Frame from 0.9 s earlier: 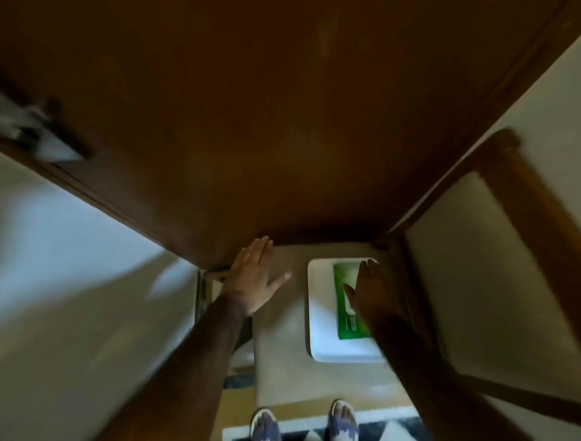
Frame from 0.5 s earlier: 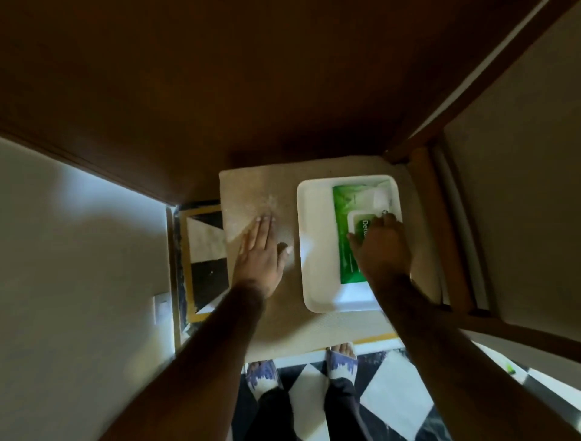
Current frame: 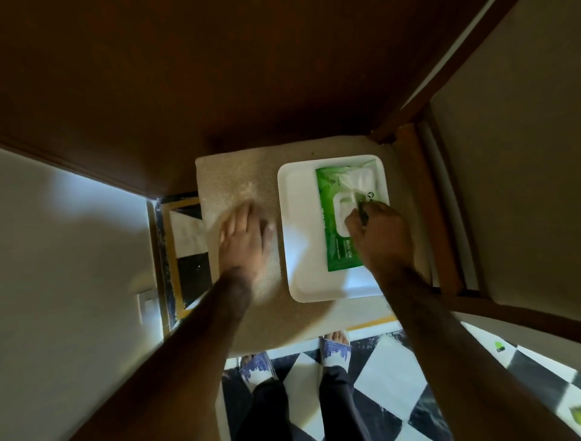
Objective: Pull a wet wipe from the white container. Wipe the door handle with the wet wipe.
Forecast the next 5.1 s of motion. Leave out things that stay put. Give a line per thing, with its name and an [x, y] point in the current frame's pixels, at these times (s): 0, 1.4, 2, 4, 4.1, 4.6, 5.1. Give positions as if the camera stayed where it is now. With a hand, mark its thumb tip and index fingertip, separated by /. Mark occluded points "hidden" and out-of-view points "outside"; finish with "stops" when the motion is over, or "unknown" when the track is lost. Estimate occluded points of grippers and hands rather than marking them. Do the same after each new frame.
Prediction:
white wet wipe: hidden [289, 198] [109, 87] hidden hidden hidden hidden
left hand: [270, 223]/[256, 204] [289, 206]/[285, 201] [98, 104]/[101, 82] unknown
right hand: [358, 209]/[361, 224] [321, 213]/[343, 212] [126, 100]/[124, 101] unknown

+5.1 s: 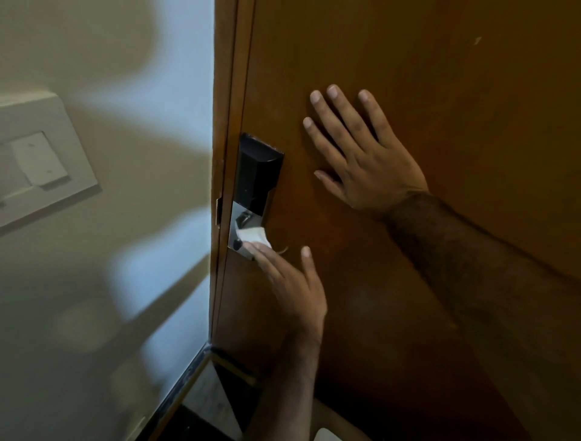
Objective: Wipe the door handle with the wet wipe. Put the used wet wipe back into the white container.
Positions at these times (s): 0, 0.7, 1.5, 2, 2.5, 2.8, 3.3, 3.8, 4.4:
white wet wipe: [253, 238] [230, 221] [239, 234] [240, 232] [244, 264] [265, 292] [313, 300] [340, 341] outside
left hand: [301, 243]/[252, 240] [275, 225]/[229, 226] [289, 237]/[242, 234] [278, 234]/[234, 231] [239, 267]/[240, 263] [259, 291]/[256, 287] [305, 296]/[305, 285] [320, 326]/[336, 334] outside
right hand: [319, 166]/[312, 107] [319, 165]/[312, 105] [320, 166]/[313, 107] [320, 166]/[313, 107] [321, 164]/[314, 106] [323, 164]/[318, 108] [323, 309]/[323, 306] [359, 328]/[354, 326] outside

